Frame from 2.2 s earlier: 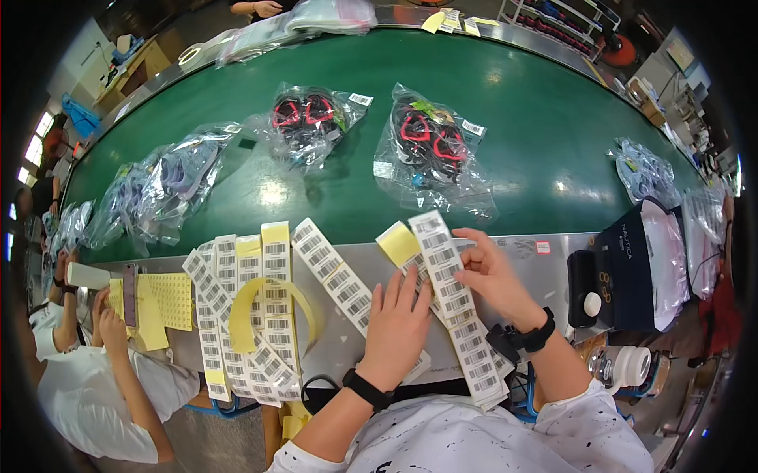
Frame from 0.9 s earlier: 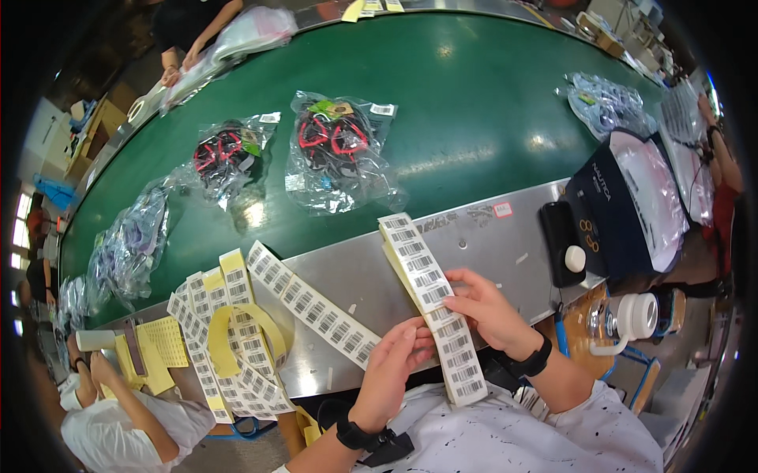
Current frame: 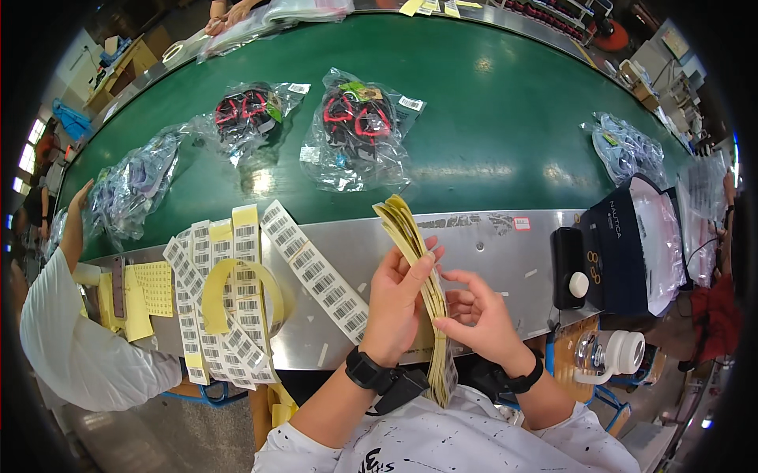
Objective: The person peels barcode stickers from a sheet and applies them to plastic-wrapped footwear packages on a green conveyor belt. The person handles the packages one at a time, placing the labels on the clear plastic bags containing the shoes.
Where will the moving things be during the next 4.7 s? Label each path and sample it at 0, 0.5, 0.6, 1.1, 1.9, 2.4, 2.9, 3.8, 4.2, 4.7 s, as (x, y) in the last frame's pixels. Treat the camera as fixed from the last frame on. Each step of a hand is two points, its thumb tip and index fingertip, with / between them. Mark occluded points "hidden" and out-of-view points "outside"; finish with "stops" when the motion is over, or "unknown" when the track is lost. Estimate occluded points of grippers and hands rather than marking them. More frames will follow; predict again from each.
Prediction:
thick stack of yellow-backed barcode strips: (434, 296) (426, 311) (422, 309) (426, 307) (492, 239) (605, 267) (599, 279) (597, 273) stops
left hand: (423, 254)/(424, 237) (412, 251)/(415, 243) (407, 248)/(409, 240) (395, 244)/(421, 241) (538, 234)/(523, 193) (534, 350)/(545, 307) (503, 365)/(515, 341) (495, 365)/(502, 353) (493, 364)/(500, 355) (496, 359)/(502, 350)
right hand: (438, 321)/(445, 277) (435, 341)/(439, 294) (432, 349)/(439, 296) (463, 336)/(428, 321) (559, 324)/(558, 304) (616, 316)/(615, 310) (607, 337)/(611, 329) (597, 365)/(596, 365) (607, 388)/(610, 390) (564, 335)/(572, 322)

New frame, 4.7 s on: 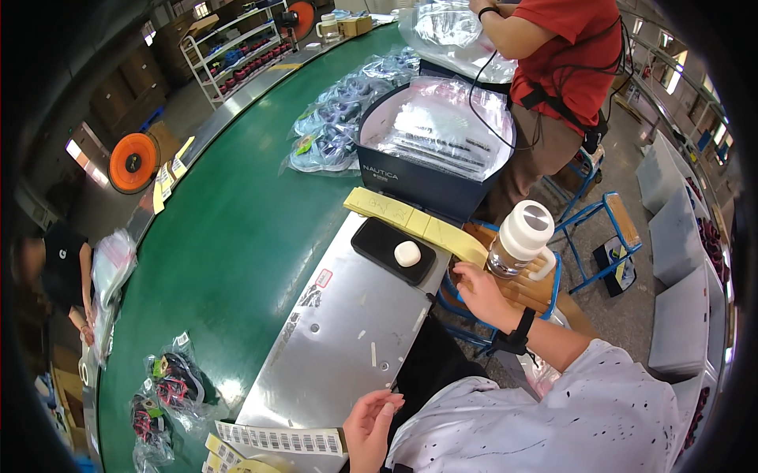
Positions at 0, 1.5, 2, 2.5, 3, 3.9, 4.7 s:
banded stack of barcode strips: (284, 440) (277, 456) (266, 470) stops
curled yellow backing strip: hidden (244, 470) outside (316, 422) (326, 395) (273, 438) (277, 447)
barcode sticker: hidden hidden hidden (360, 462) (380, 461) (316, 450) (324, 458)
left hand: (389, 405)/(390, 392) outside outside (346, 462)/(353, 461) (374, 463)/(372, 468) (319, 457)/(308, 450) (323, 463)/(313, 456)
right hand: (460, 285)/(456, 268) (313, 467)/(298, 460) outside (289, 414)/(281, 417) (288, 394)/(279, 394) (320, 446)/(311, 442) (324, 447)/(317, 447)

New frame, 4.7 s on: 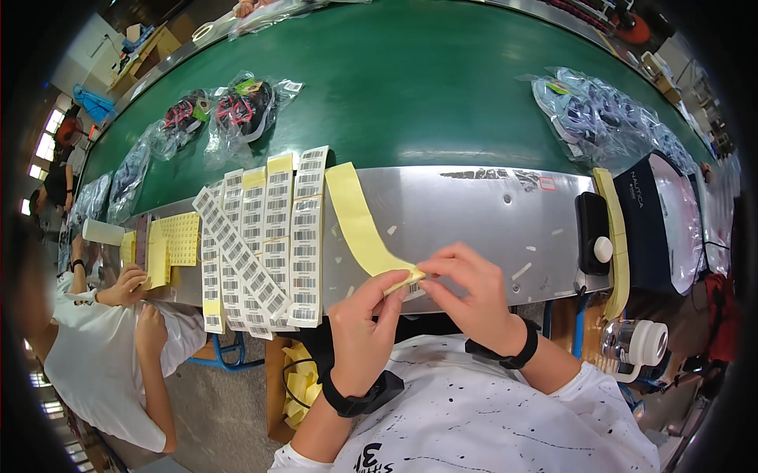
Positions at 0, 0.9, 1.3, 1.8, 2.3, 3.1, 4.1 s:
curled yellow backing strip: (359, 227) (365, 218) (367, 218) (292, 271) (304, 400) hidden hidden
barcode sticker: (411, 287) (394, 277) (465, 193) hidden hidden (479, 19) (413, 84)
bagged pair of light blue shoes: (566, 112) (566, 112) (566, 112) (555, 113) (513, 100) (301, 95) (301, 95)
left hand: (398, 291)/(399, 274) (407, 292)/(397, 259) (394, 292)/(387, 262) (292, 355)/(296, 347) (309, 425)/(310, 428) (280, 297)/(282, 287) (373, 276)/(371, 265)
right hand: (429, 280)/(428, 272) (426, 276)/(428, 270) (484, 219)/(486, 195) (573, 117)/(581, 97) (530, 88)/(546, 72) (484, 37)/(494, 25) (433, 84)/(426, 90)

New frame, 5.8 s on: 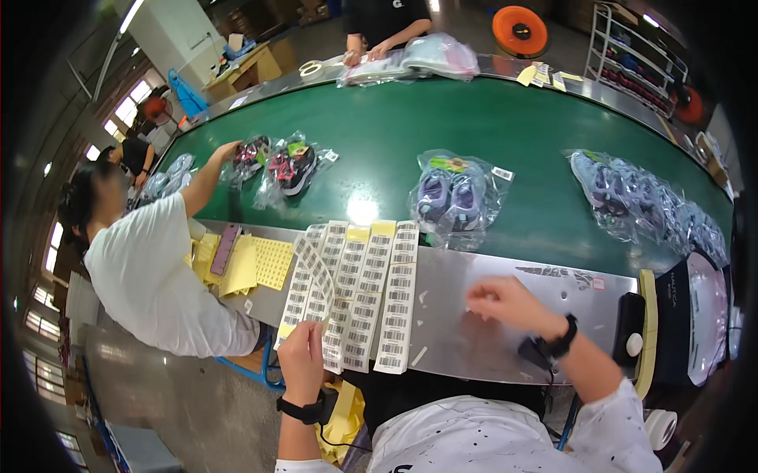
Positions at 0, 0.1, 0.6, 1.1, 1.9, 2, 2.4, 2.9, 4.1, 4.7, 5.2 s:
single strip of barcode stickers: (319, 279) (321, 273) (341, 280) (352, 278) (521, 317) (513, 317) (511, 331) (505, 337) (511, 344) (509, 344) (516, 339)
barcode sticker: hidden hidden hidden hidden (550, 222) (522, 245) (509, 283) (502, 288) (507, 289) (502, 286) (514, 277)
left hand: (317, 329)/(317, 329) (324, 323)/(324, 323) (351, 348)/(351, 345) (360, 341)/(361, 337) (484, 264)/(485, 254) (487, 257)/(483, 228) (502, 281)/(505, 269) (502, 288)/(502, 277) (503, 290)/(505, 283) (500, 287)/(499, 281) (491, 267)/(494, 278)
right hand: (472, 304)/(472, 302) (443, 255)/(437, 246) (420, 330)/(405, 300) (420, 354)/(410, 325) (513, 293)/(504, 291) (503, 313)/(494, 312) (500, 335)/(493, 329) (515, 290)/(511, 280) (516, 286)/(515, 288) (516, 286)/(517, 288) (531, 276)/(529, 278)

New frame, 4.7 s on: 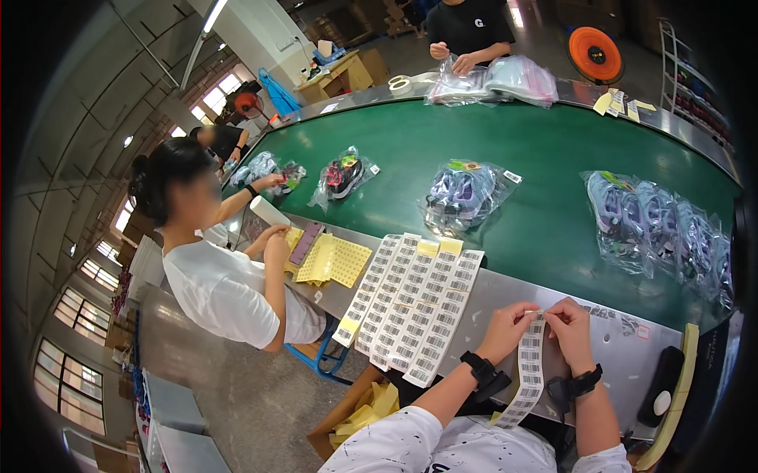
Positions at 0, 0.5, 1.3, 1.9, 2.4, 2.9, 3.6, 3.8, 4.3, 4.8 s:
single strip of barcode stickers: (531, 370) (538, 367) (516, 367) (535, 361) (536, 359) (529, 361) (511, 363) (514, 357) (519, 363) (528, 366)
barcode sticker: (535, 313) (546, 307) (562, 262) (550, 135) (444, 178) (546, 170) (545, 157) (548, 149) (537, 170) (536, 179)
bagged pair of light blue shoes: (616, 213) (616, 213) (616, 213) (587, 194) (498, 190) stops
left hand: (533, 315)/(535, 308) (526, 294)/(531, 305) (514, 306)/(519, 310) (534, 316)/(536, 312) (538, 320)/(540, 314) (522, 333)/(525, 321) (506, 339)/(504, 321) (506, 343)/(505, 324) (508, 350)/(506, 330) (519, 351)/(518, 334)
right hand: (547, 315)/(548, 318) (562, 308)/(560, 310) (557, 300)/(569, 273) (567, 155)/(554, 136) (469, 212)/(453, 183) (526, 193)/(551, 177) (535, 166)/(548, 162) (541, 173)/(549, 156) (543, 167)/(548, 167) (544, 175)/(545, 177)

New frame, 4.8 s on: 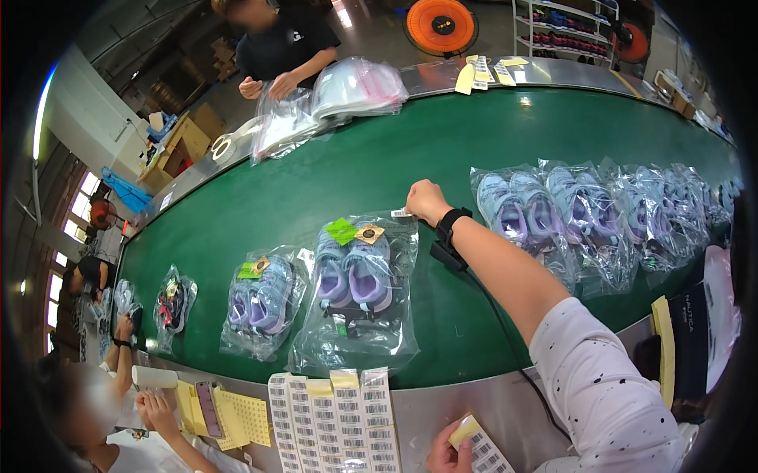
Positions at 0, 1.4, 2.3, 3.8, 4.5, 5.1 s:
single strip of barcode stickers: (482, 449) (426, 462) (438, 468) (465, 447) (471, 445) (455, 462)
barcode sticker: hidden (382, 468) (424, 466) (383, 219) (382, 232) (382, 232)
bagged pair of light blue shoes: (583, 210) (583, 210) (583, 210) (583, 210) (514, 226) (430, 291)
left hand: (465, 440)/(455, 422) (397, 429)/(389, 409) (426, 430)/(423, 415) (438, 425)/(424, 407) (441, 422)/(423, 403) (406, 438)/(399, 423)
right hand: (410, 204)/(411, 205) (416, 440)/(416, 437) (446, 420)/(446, 417) (402, 207)/(410, 203) (494, 199)/(497, 173) (436, 417)/(441, 405)

